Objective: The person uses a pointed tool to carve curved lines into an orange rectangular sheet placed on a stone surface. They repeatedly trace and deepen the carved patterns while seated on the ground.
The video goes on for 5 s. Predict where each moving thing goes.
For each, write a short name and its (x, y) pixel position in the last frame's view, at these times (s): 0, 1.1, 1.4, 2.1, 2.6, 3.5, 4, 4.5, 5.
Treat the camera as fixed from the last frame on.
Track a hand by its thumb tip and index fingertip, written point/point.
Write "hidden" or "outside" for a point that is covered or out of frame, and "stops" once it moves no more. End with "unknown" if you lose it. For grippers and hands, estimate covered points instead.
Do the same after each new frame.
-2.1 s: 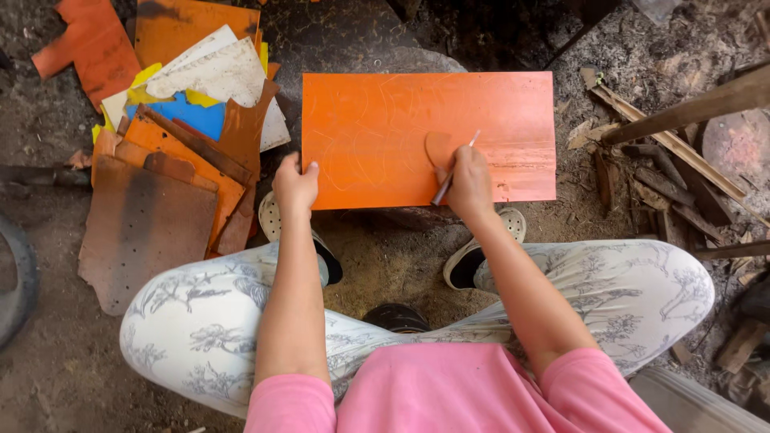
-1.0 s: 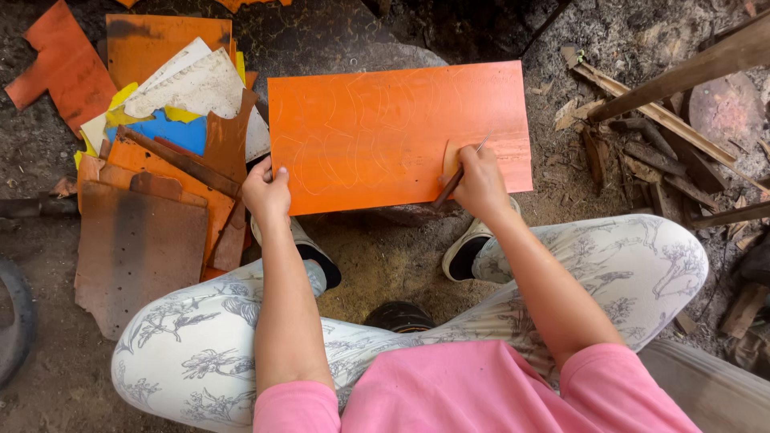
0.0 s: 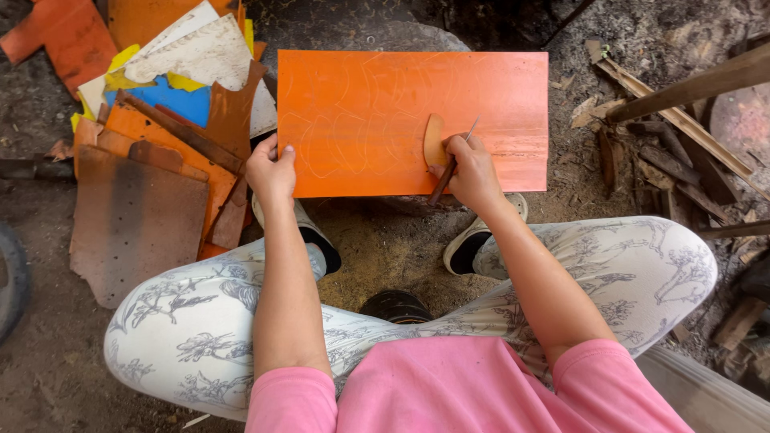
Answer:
wooden-handled awl: (451, 166) (482, 162) (486, 161) (454, 173) (465, 170) (516, 145) (455, 172) (453, 176) (443, 171)
left hand: (288, 147)/(277, 135) (349, 120)/(343, 105) (420, 158)/(418, 129) (425, 175)/(421, 135) (412, 158)/(411, 124) (366, 126)/(358, 106) (400, 148)/(397, 126) (423, 163)/(419, 135) (409, 149)/(407, 130)
right hand: (432, 168)/(449, 153) (462, 155)/(483, 154) (464, 155)/(481, 155) (437, 172)/(449, 163) (447, 169)/(465, 163) (506, 122)/(501, 120) (431, 175)/(449, 159) (430, 177)/(446, 162) (418, 173)/(445, 158)

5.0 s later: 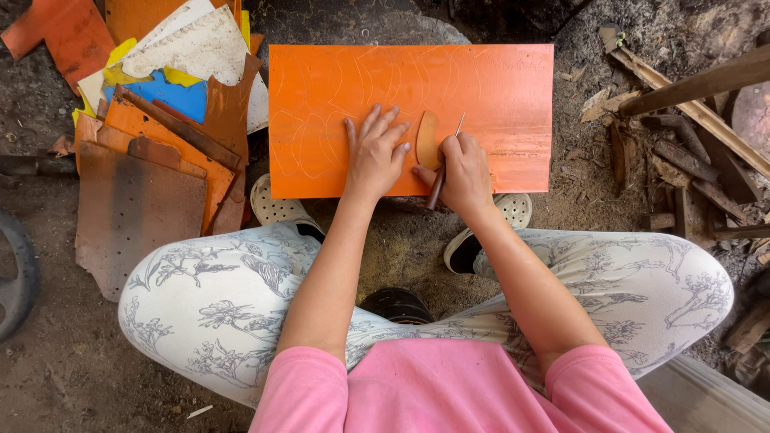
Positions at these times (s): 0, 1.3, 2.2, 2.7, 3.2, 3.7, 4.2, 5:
wooden-handled awl: (443, 168) (478, 98) (481, 130) (484, 140) (483, 133) (477, 140) (473, 147) (491, 153)
left hand: (409, 145)/(407, 125) (433, 177)/(435, 144) (433, 174)/(435, 141) (435, 172)/(437, 140) (435, 171)/(437, 138) (439, 171)/(441, 141) (439, 171)/(442, 140) (434, 171)/(433, 138)
right hand: (418, 170)/(445, 155) (453, 98)/(448, 104) (460, 121)/(455, 128) (466, 139)/(460, 146) (464, 119)/(460, 123) (460, 126)/(456, 131) (456, 130)/(454, 135) (471, 152)/(466, 156)

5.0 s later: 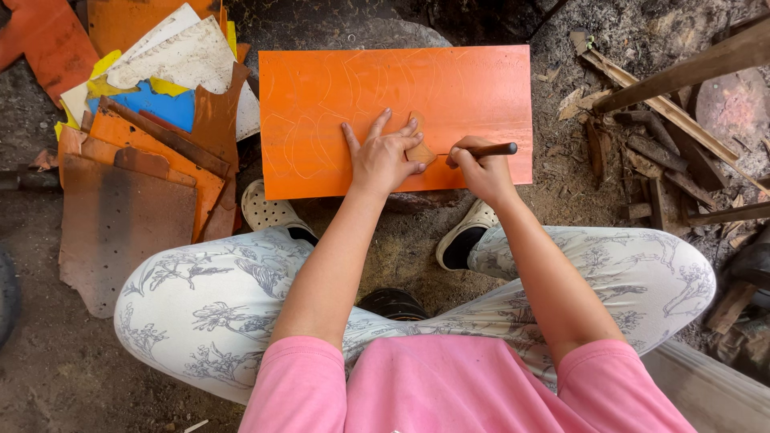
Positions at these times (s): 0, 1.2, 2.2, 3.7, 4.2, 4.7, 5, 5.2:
orange rectangular sheet: (397, 120) (399, 122) (399, 120) (421, 131) (413, 132) stops
wooden-handled awl: (478, 152) (476, 164) (466, 137) (458, 110) (453, 107) (457, 98) (460, 96) (464, 95)
small curved template piece: (417, 143) (419, 145) (420, 142) (436, 153) stops
left hand: (423, 171)/(421, 139) (420, 163)/(423, 145) (422, 164)/(415, 105) (449, 178)/(425, 110) (441, 178)/(417, 128) (438, 178)/(424, 155) stops
right hand: (458, 151)/(453, 156) (454, 162)/(449, 167) (442, 138)/(444, 141) (443, 129)/(445, 125) (434, 125)/(439, 123) (437, 112)/(445, 111) (440, 109)/(446, 110) (442, 107)/(448, 110)

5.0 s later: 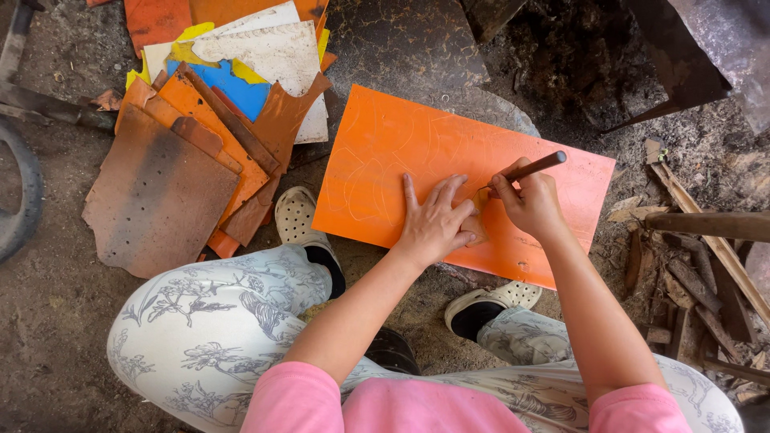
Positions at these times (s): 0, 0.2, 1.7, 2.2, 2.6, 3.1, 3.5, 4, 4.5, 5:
orange rectangular sheet: (462, 189) (462, 189) (457, 181) (461, 183) (460, 182) (458, 182) (456, 181) (456, 181) stops
wooden-handled awl: (521, 172) (525, 172) (462, 265) (458, 264) (474, 253) (489, 276) (495, 273) (501, 270) (471, 231) (521, 240)
small curved template piece: (473, 216) (473, 216) (471, 209) (474, 210) (474, 209) (471, 213) (469, 214) (467, 212) (465, 205) (502, 217)
left hand: (471, 238)/(465, 213) (471, 238)/(466, 213) (462, 207)/(473, 197) (466, 210)/(477, 195) (467, 210)/(478, 197) (466, 210)/(475, 201) (464, 207)/(472, 195) (463, 206)/(468, 201) (394, 146)/(392, 129) (330, 139)/(323, 121)
right hand: (497, 177)/(502, 179) (499, 175)/(504, 179) (458, 242)/(463, 244) (455, 241)/(461, 243) (462, 231)/(473, 245) (473, 252)/(479, 259) (477, 253)/(480, 259) (485, 252)/(484, 257) (452, 227)/(478, 220) (527, 226)/(527, 227)

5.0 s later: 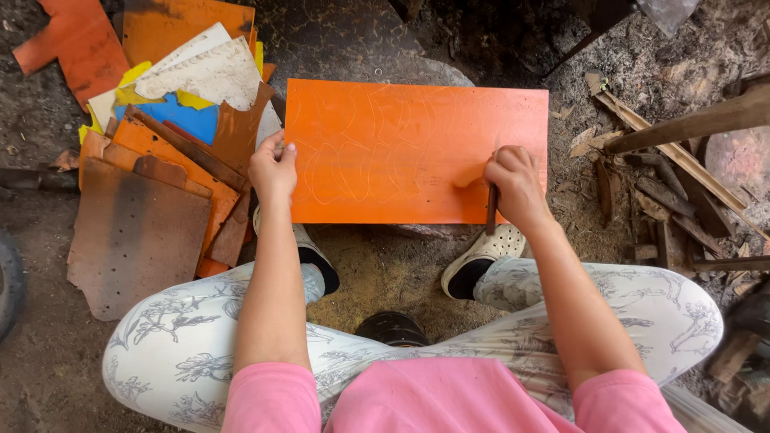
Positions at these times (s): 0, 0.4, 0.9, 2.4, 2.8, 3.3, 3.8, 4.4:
wooden-handled awl: (493, 192) (491, 199) (474, 196) (492, 199) (490, 198) (489, 200) (492, 203) (525, 186)
small curved template piece: (470, 176) (482, 174) (454, 167) (454, 171) stops
left hand: (292, 146)/(281, 132) (282, 143)/(271, 128) (374, 155)/(371, 129) (432, 171)/(437, 161) (432, 172)/(437, 160) (432, 172)/(437, 160) (432, 173)/(437, 163) (433, 172)/(438, 152)
right hand: (496, 179)/(495, 178) (477, 187)/(495, 180) (457, 186)/(472, 183) (462, 191)/(469, 198) (461, 191)/(468, 198) (462, 192)/(469, 198) (465, 193)/(470, 200) (494, 173)/(497, 176)

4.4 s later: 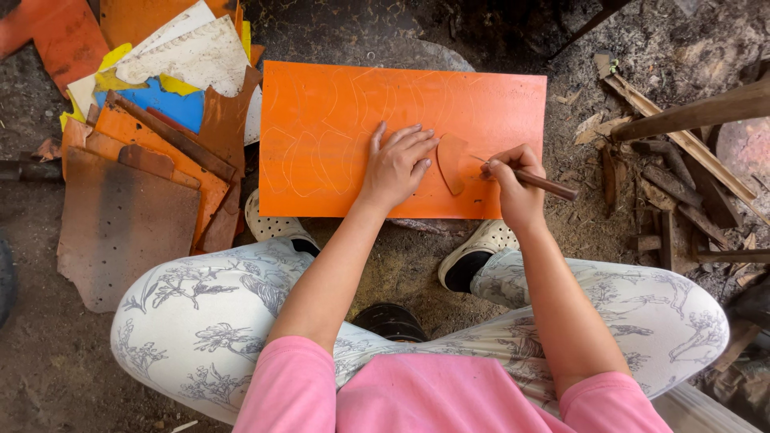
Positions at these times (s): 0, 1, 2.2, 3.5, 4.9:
wooden-handled awl: (526, 177) (526, 150) (496, 134) (507, 154) (503, 186)
left hand: (430, 162)/(436, 141) (452, 192)/(448, 149) (453, 195)/(450, 157) (451, 193)/(451, 157) (450, 180)/(449, 152)
right hand: (493, 163)/(497, 166) (506, 126)/(512, 123) (464, 130)/(474, 136) (484, 144)/(485, 150) (479, 175)/(480, 181)

